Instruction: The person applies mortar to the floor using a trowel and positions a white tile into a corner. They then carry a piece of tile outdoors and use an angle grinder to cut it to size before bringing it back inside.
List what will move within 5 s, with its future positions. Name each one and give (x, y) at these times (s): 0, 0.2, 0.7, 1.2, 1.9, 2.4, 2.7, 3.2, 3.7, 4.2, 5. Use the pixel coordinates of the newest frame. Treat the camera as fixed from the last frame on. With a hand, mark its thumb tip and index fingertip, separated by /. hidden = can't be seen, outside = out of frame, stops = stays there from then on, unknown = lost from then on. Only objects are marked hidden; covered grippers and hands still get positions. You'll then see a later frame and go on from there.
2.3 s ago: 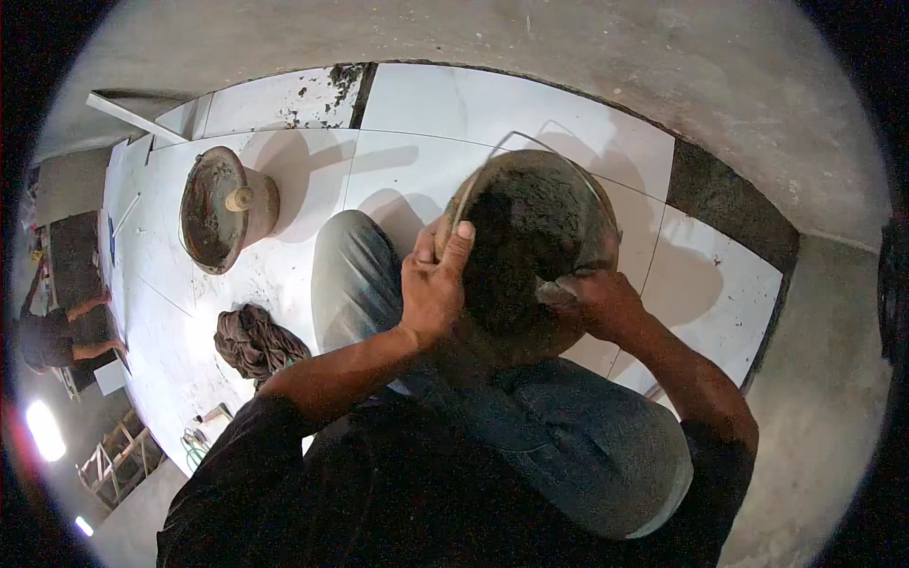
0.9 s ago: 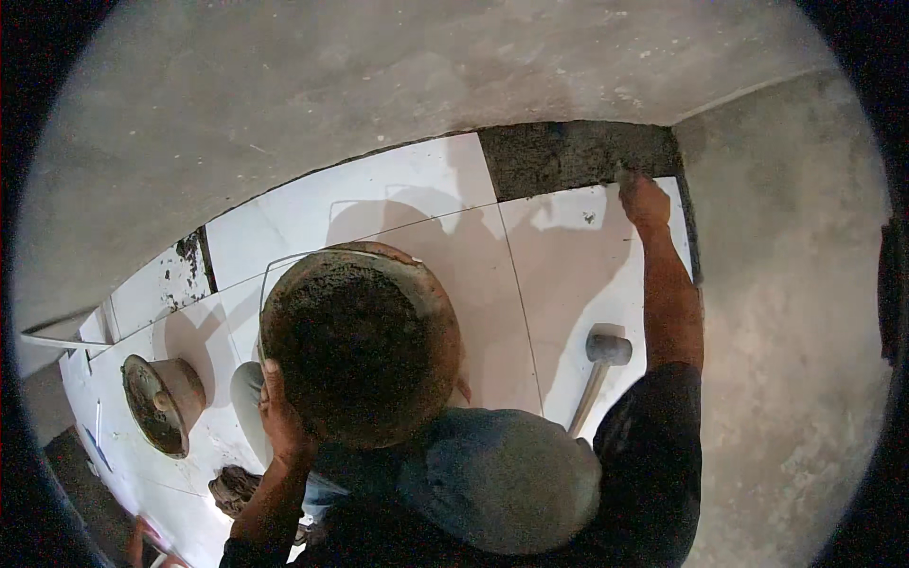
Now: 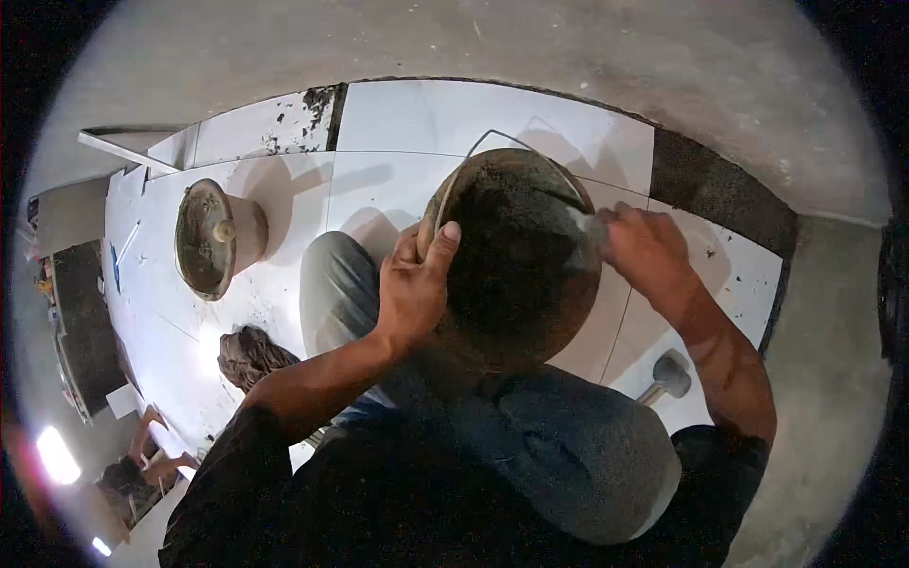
brown mortar bucket with wire handle: (511, 258) (509, 259) (512, 253) (524, 251) (517, 254) (541, 252) (534, 255) (516, 255) (513, 257) (493, 255) (345, 233)
small pale-handled scraper trowel: (585, 223) (559, 244) (549, 288) (587, 270) (786, 254) (592, 244) (557, 294) (529, 299) (605, 269) (767, 242) (771, 243)
left hand: (450, 226)/(447, 233) (460, 228)/(452, 231) (452, 214)/(450, 216) (437, 226)/(429, 231) (410, 224)/(416, 233) (483, 226)/(463, 223) (496, 227)/(481, 220) (455, 213)/(450, 217) (416, 210)/(428, 225) (399, 233)/(399, 225) (286, 287)/(276, 274)
right hand: (606, 244)/(613, 227) (566, 267)/(575, 253) (551, 305)/(561, 281) (618, 298)/(622, 273) (776, 257)/(781, 264) (612, 268)/(613, 252) (563, 310)/(566, 295) (543, 321)/(541, 296) (639, 293)/(632, 281) (765, 255)/(772, 255) (766, 242)/(763, 254)

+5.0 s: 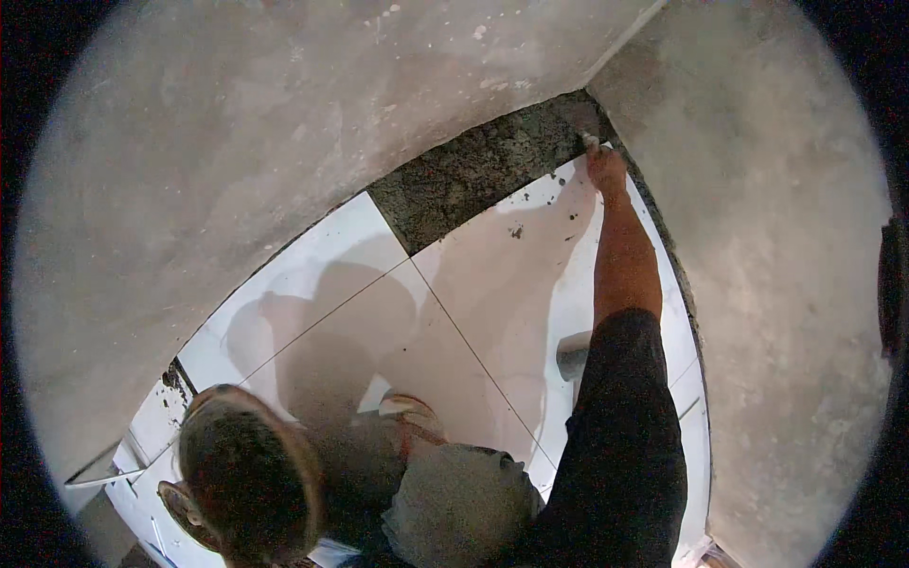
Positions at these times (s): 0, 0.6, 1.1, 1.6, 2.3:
brown mortar bucket with wire handle: (251, 474) (273, 567) outside (296, 565) outside
small pale-handled scraper trowel: (588, 136) (548, 164) (292, 327) (289, 566) (304, 561)
left hand: (253, 530)/(244, 523) outside outside outside/(332, 562) outside
right hand: (579, 144)/(589, 153) (557, 180)/(567, 181) (331, 384)/(338, 355) outside/(278, 556) (211, 510)/(186, 467)

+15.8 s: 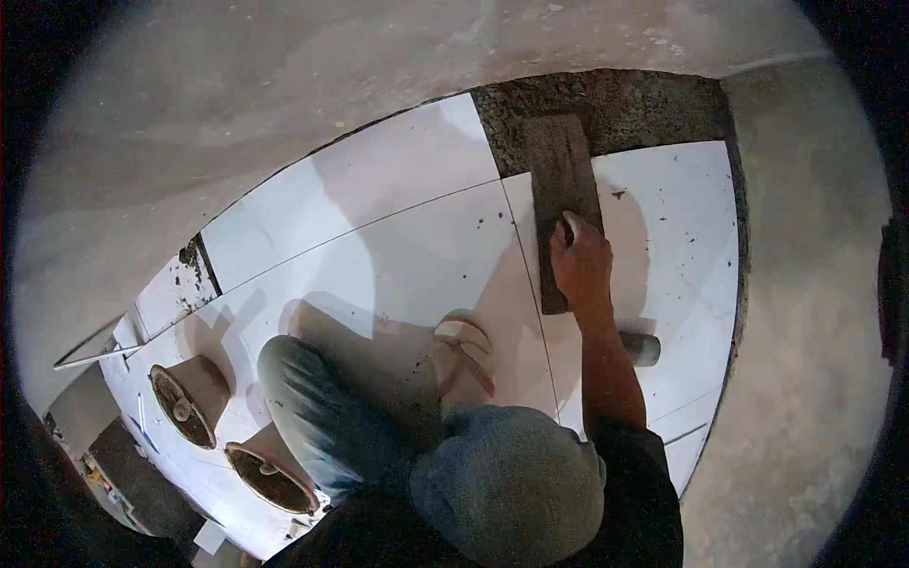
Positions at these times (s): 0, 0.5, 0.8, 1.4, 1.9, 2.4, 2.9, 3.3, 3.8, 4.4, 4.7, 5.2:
brown mortar bucket with wire handle: (274, 470) (274, 470) (274, 470) (274, 470) (274, 470) (294, 447) (277, 453) (273, 453) (272, 448) (271, 442) (278, 436) (290, 422)
small pale-handled scraper trowel: (268, 469) (268, 469) (268, 469) (268, 469) (268, 469) (268, 469) (268, 469) (232, 451) (272, 448) (280, 456) (270, 454) (254, 473)
flat rectangular finishing trowel: (565, 213) (598, 198) (619, 183) (644, 252) (214, 419) (319, 285) (334, 310) stops
right hand: (552, 233)/(564, 222) (594, 212)/(603, 206) (610, 208)/(617, 194) (639, 263)/(653, 229) (248, 423)/(213, 384) (328, 277)/(328, 231) (277, 440)/(258, 425) (235, 434)/(235, 430) (275, 433)/(274, 426) (293, 454)/(286, 437) (285, 449)/(277, 430) (266, 468)/(260, 446)

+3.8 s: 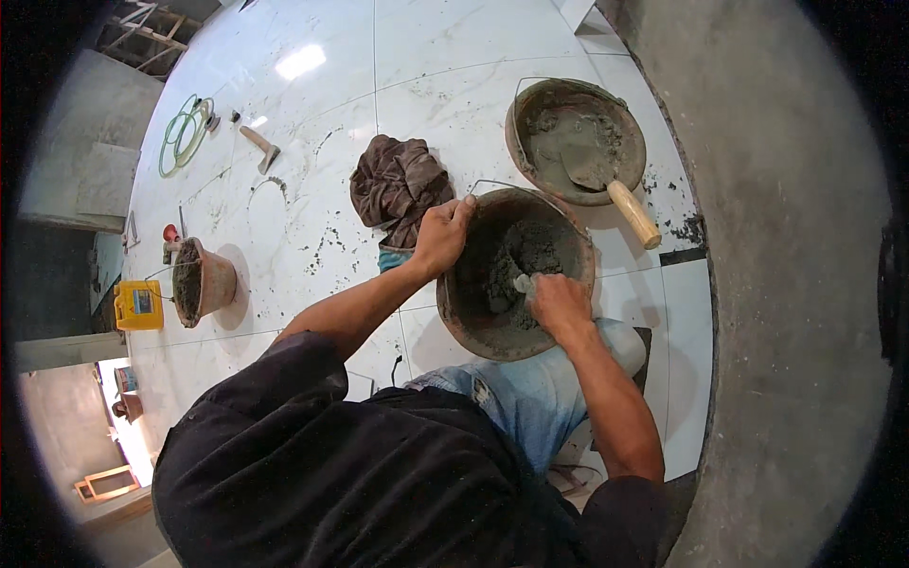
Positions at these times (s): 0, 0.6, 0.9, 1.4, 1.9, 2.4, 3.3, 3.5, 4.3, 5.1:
brown mortar bucket with wire handle: (516, 274) (521, 272) (510, 268) (496, 260) (522, 307) stops
small pale-handled scraper trowel: (523, 283) (511, 293) (530, 294) (551, 306) (673, 505) (650, 558) (545, 325) (478, 211) hidden hidden
flat rectangular finishing trowel: (639, 372) (639, 372) (639, 372) (639, 372) (639, 372) (639, 372) (639, 372) (617, 386) (631, 559) (636, 544)
left hand: (471, 198)/(466, 222) (478, 196)/(476, 218) (454, 197)/(457, 215) (433, 204)/(436, 215) (524, 251)/(527, 206) (636, 356)/(651, 325) (611, 309)/(611, 294) (494, 249)/(493, 231) (597, 336)/(605, 315) (627, 363)/(629, 352)
right hand: (538, 292)/(542, 288) (509, 309)/(526, 299) (532, 316)/(546, 301) (559, 334)/(570, 314) (651, 513)/(654, 508) (643, 553)/(636, 558) (639, 435)/(652, 435) (607, 423)/(630, 421) (621, 561)/(610, 563) (628, 543)/(618, 550)

